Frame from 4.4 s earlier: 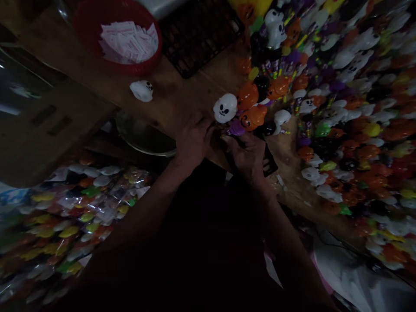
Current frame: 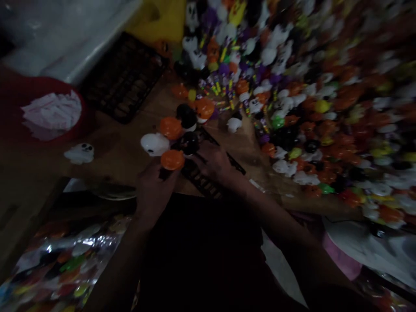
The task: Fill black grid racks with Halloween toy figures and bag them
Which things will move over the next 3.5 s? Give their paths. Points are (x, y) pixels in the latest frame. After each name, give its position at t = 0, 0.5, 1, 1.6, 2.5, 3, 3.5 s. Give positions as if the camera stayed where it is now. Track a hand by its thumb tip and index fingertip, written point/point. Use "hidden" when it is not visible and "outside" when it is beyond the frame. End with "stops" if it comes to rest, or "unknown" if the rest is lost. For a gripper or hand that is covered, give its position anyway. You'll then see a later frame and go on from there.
black grid rack: (207, 169) (218, 169) stops
white ghost toy: (234, 125) (235, 127) (222, 132) (203, 132) (210, 133) stops
orange pumpkin toy with white collar: hidden hidden hidden hidden hidden (241, 109) (229, 152)
left hand: (181, 164)/(175, 163) (196, 157)/(195, 140) (194, 143)/(197, 130) (210, 142)/(205, 125) (213, 137)/(206, 129) (218, 139)/(212, 127) unknown
right hand: (186, 157)/(186, 159) (245, 116)/(237, 110) (217, 140)/(209, 138) (201, 151)/(196, 148) (251, 102)/(248, 104) (236, 122)/(239, 121) (217, 165)/(213, 163)

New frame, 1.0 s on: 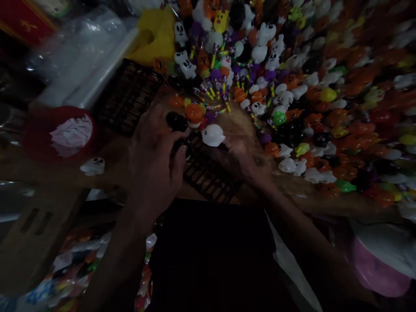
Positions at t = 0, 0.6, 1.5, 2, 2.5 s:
white ghost toy: (213, 135) (196, 137) stops
orange pumpkin toy with white collar: hidden hidden hidden (234, 110) (223, 155)
left hand: (183, 148)/(187, 136) (197, 146)/(192, 130) (204, 141)/(198, 134) (208, 142)/(203, 131) unknown
right hand: (210, 144)/(204, 143) (199, 156)/(195, 153) (247, 102)/(244, 104) (231, 124)/(234, 122) (211, 168)/(209, 166)

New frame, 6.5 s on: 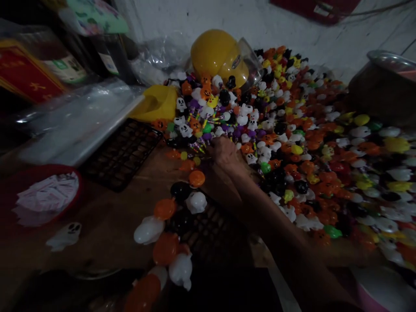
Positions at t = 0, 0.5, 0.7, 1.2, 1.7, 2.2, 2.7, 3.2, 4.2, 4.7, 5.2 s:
black grid rack: (211, 232) (211, 232) (211, 232) (211, 232) (211, 232) (211, 232) (211, 232) (198, 232) (204, 239) stops
orange pumpkin toy with white collar: hidden hidden (142, 275) (132, 290) (126, 310) (171, 296) (223, 265) (215, 221) hidden hidden (186, 238)
green toy with purple collar: hidden (246, 149) (243, 166) (223, 171) (207, 175) (213, 192) stops
yellow toy with white collar: hidden hidden (210, 146) (210, 146) (210, 146) (210, 146) (210, 146) (210, 146) (210, 146) (216, 158) (224, 175)
right hand: (211, 147)/(212, 148) (241, 173)/(237, 178) (232, 185)/(233, 189) unknown

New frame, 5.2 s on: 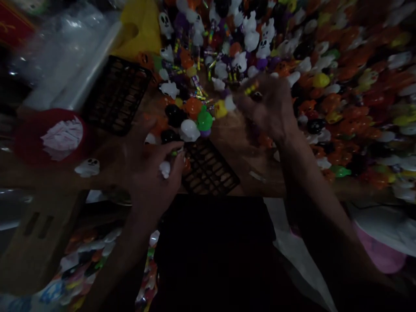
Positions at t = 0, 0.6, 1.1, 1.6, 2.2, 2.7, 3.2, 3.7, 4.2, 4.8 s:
yellow toy with white collar: (222, 107) (223, 143) (198, 148) (188, 152) stops
white toy with purple collar: (218, 84) (218, 84) (218, 84) (216, 86) (214, 88) (223, 144) (216, 139) (207, 140) (209, 145) (206, 146)
left hand: (182, 155)/(184, 145) (178, 158)/(184, 148) (181, 157)/(186, 151) (203, 161)/(202, 143) (195, 152)/(196, 144) (193, 154)/(191, 144) (192, 156)/(190, 140) (188, 158)/(189, 142) (194, 159)/(196, 148) (194, 156)/(197, 148)
right hand: (231, 96)/(236, 101) (239, 154)/(235, 154) (192, 161)/(191, 163) unknown

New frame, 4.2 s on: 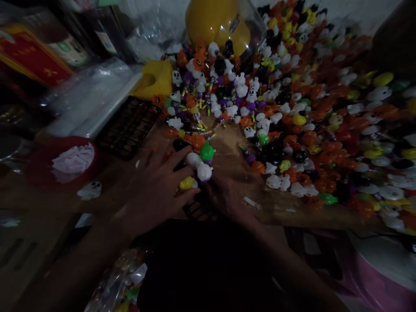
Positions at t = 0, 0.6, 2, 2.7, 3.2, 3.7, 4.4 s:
white skull toy: hidden hidden hidden hidden hidden (218, 105) (227, 168)
left hand: (191, 184)/(192, 173) (190, 180)/(193, 173) (188, 182)/(192, 167) (194, 168)/(197, 164) stops
right hand: (203, 181)/(201, 182) (202, 181)/(199, 184) (205, 174)/(206, 175) (207, 169)/(197, 171) unknown

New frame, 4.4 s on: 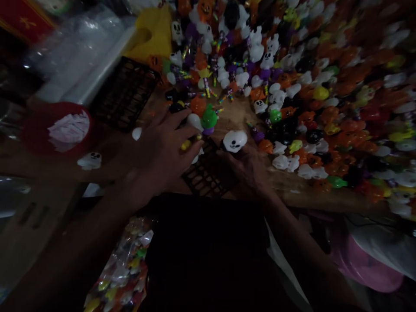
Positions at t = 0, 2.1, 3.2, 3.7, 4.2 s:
white skull toy: (235, 141) (201, 150) stops
left hand: (199, 139)/(200, 136) (206, 153)/(202, 146) (202, 135)/(211, 134) (205, 132)/(209, 134) (200, 132)/(205, 132)
right hand: (219, 151)/(218, 148) (241, 125)/(240, 129) (227, 95)/(219, 97) (215, 86)/(216, 93) (216, 145)/(214, 148)

